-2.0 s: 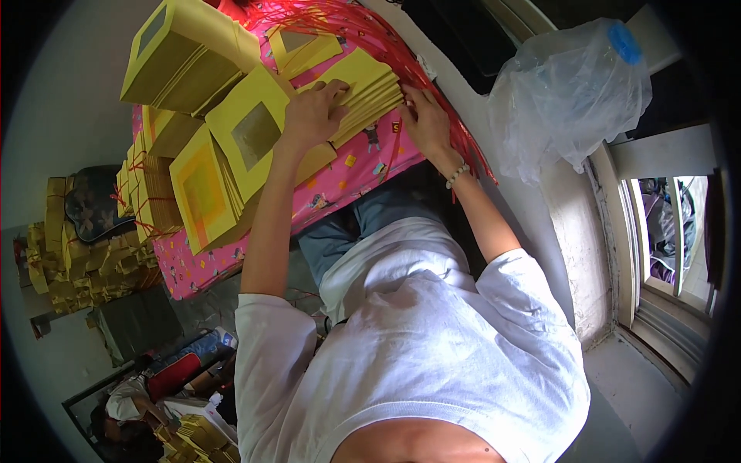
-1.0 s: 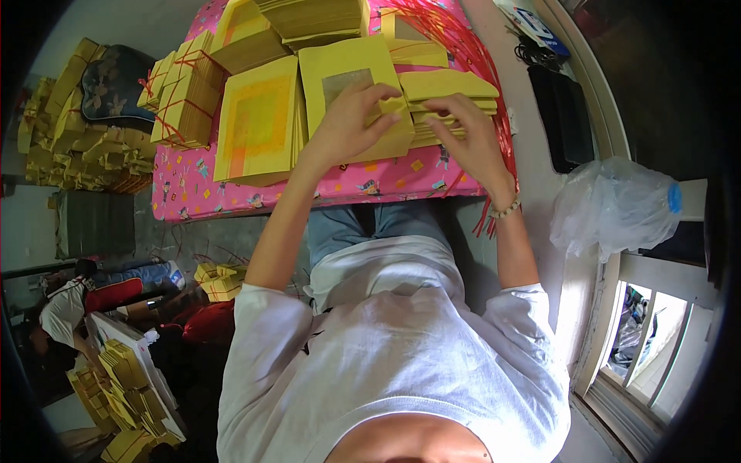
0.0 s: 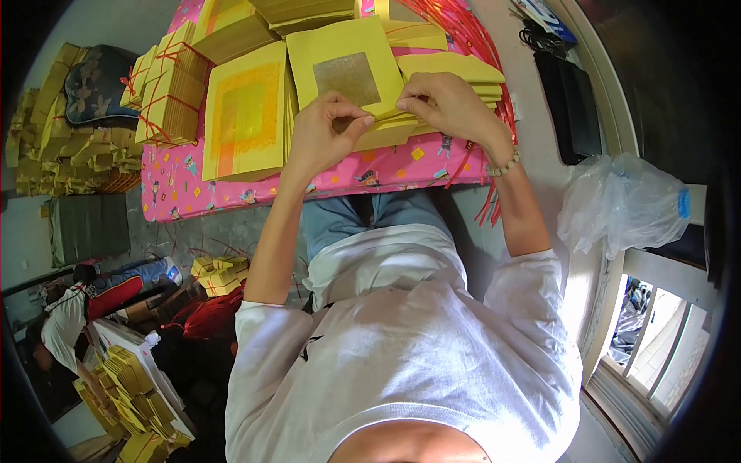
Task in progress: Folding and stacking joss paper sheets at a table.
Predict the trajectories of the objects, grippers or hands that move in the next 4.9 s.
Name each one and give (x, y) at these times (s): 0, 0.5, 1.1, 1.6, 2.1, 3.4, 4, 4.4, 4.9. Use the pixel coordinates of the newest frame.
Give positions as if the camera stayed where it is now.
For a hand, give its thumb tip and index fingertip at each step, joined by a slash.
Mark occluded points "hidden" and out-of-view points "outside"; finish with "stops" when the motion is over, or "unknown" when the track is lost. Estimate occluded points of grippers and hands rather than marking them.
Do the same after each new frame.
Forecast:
left hand: (368, 122)/(362, 120) (379, 125)/(367, 113) (355, 115)/(349, 113) (350, 98)/(354, 106) (361, 94)/(363, 100) (362, 93)/(365, 100) (374, 92)/(372, 105) stops
right hand: (403, 104)/(406, 99) (400, 98)/(405, 94) (379, 87)/(386, 67) (356, 117)/(367, 75) (358, 129)/(371, 77) (357, 132)/(373, 76) (371, 126)/(379, 75) (379, 126)/(383, 74) (368, 98)/(381, 63)

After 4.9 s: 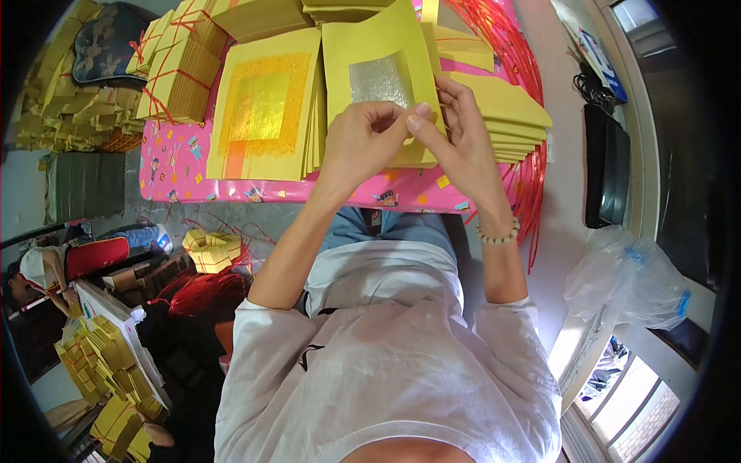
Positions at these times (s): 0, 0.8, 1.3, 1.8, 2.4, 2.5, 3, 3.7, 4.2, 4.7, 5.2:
yellow joss paper sheets with silver foil: (381, 81) (383, 86) (407, 161) (405, 158) (395, 92) (392, 91) (376, 79) (400, 112) (370, 89) (374, 57) (384, 61)
left hand: (422, 114)/(410, 130) (333, 80)/(314, 54) (312, 156)/(369, 117) (388, 161)/(396, 111) (387, 104)/(366, 57) (386, 94)/(356, 48) (365, 77)/(337, 45) (403, 119)/(369, 50) (377, 75)/(344, 47) (388, 53)/(359, 20) (390, 71)/(371, 31)
right hand: (412, 122)/(431, 80) (439, 86)/(435, 60) (446, 125)/(438, 110) (462, 83)/(441, 59) (432, 75)/(433, 48) (428, 77)/(432, 51) (410, 99)/(442, 56) (400, 211)/(379, 107) (402, 107)/(424, 68) (406, 57)/(411, 32) (411, 64)/(421, 39)

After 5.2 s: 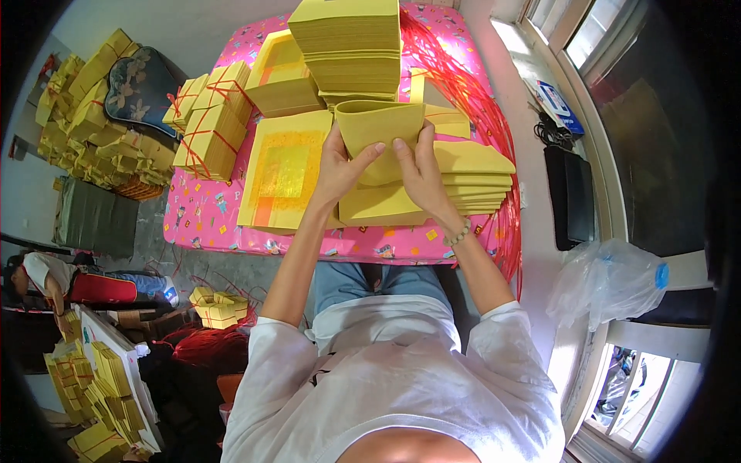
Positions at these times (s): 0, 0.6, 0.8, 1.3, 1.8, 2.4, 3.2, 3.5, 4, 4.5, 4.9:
yellow joss paper sheets with silver foil: (380, 138) (380, 136) (379, 137) (381, 140) (393, 161) (397, 158) (410, 138) (428, 135) (443, 181) (467, 128) (460, 157)
left hand: (384, 146)/(370, 115) (384, 143)/(372, 117) (382, 143)/(372, 120) (386, 141)/(377, 122) (358, 129)/(358, 116) (366, 145)/(370, 140) (383, 155)/(388, 157) (404, 174)/(405, 162) (405, 148)/(406, 140) (427, 112)/(416, 107) (439, 162)/(419, 137)
right hand: (399, 139)/(406, 119) (396, 144)/(409, 119) (398, 141)/(406, 122) (404, 139)/(404, 132) (418, 152)/(414, 137) (423, 144)/(420, 129) (432, 124)/(427, 112) (451, 122)/(446, 108) (468, 163)/(472, 144) (505, 132)/(501, 122) (487, 156)/(497, 147)

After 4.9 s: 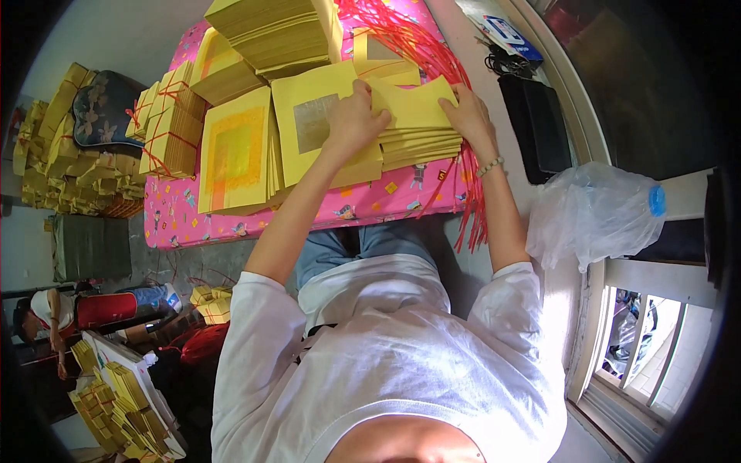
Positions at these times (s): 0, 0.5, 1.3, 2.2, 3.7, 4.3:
yellow joss paper sheets with silver foil: (413, 105) (424, 117) (413, 108) stops
yellow joss paper sheets with gold foil: (236, 150) (236, 150) (236, 150) (239, 152) (211, 131) (218, 137)
left hand: (387, 113)/(364, 92) (395, 127)/(392, 117) (264, 183)/(252, 167) (209, 199)/(209, 185) (196, 173)/(191, 161) (187, 172)/(179, 162)
right hand: (441, 99)/(452, 89) (445, 113)/(454, 103) (326, 139)/(326, 125) (265, 180)/(271, 176) (236, 123)/(250, 86) (246, 106)/(249, 85)

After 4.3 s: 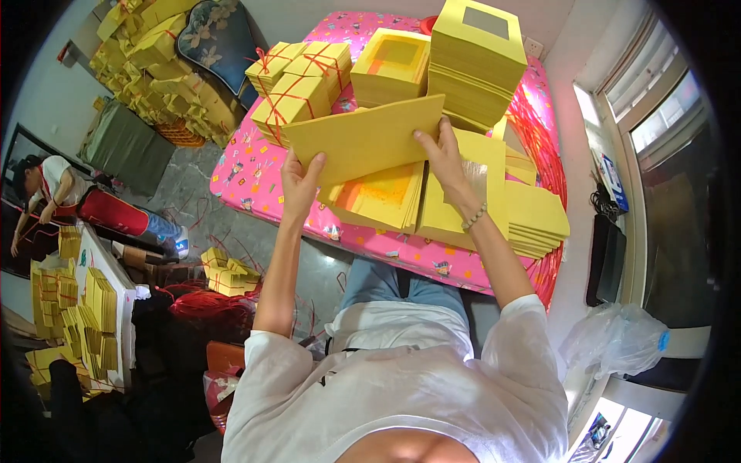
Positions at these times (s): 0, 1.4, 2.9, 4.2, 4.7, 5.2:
yellow joss paper sheets with gold foil: (365, 139) (402, 146) (397, 149) (391, 169) (383, 172) (359, 163)
left hand: (321, 153)/(316, 137) (372, 126)/(367, 112) (383, 143)/(382, 123) (378, 160)/(374, 138) (366, 162)/(364, 142) (342, 156)/(339, 140)
right hand: (416, 131)/(421, 113) (410, 139)/(406, 129) (406, 139)/(403, 139) (420, 127)/(421, 141) (406, 156)/(405, 164) (386, 174)/(393, 184)

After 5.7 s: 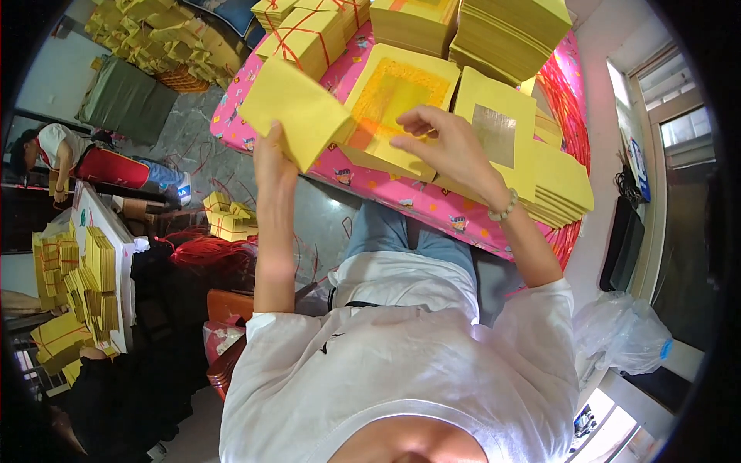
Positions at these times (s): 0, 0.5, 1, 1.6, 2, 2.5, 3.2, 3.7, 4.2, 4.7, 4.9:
yellow joss paper sheets with gold foil: (294, 112) (300, 142) (284, 138) stops
yellow joss paper sheets with gold foil: (397, 102) (395, 102) (398, 98) (400, 99) (400, 96) (401, 97) (403, 92) (391, 66) (379, 79) (384, 78) (385, 75)
left hand: (281, 118)/(281, 107) (294, 147)/(291, 138) (306, 139)/(285, 124) (347, 128)/(346, 117) (349, 128)/(346, 117) (357, 138)/(352, 117) (377, 148)/(376, 117) (346, 94)/(347, 79) (338, 97)/(321, 74) (336, 97)/(321, 79) (334, 91)/(322, 73)
right hand: (399, 141)/(410, 132) (411, 161)/(418, 153) (416, 147)/(423, 145) (411, 162)/(422, 149) (412, 146)/(424, 144) (412, 147)/(423, 144) (414, 139)/(427, 138) (474, 62)/(466, 54) (468, 51)/(449, 50) (477, 46)/(443, 44) (483, 48)/(444, 48)

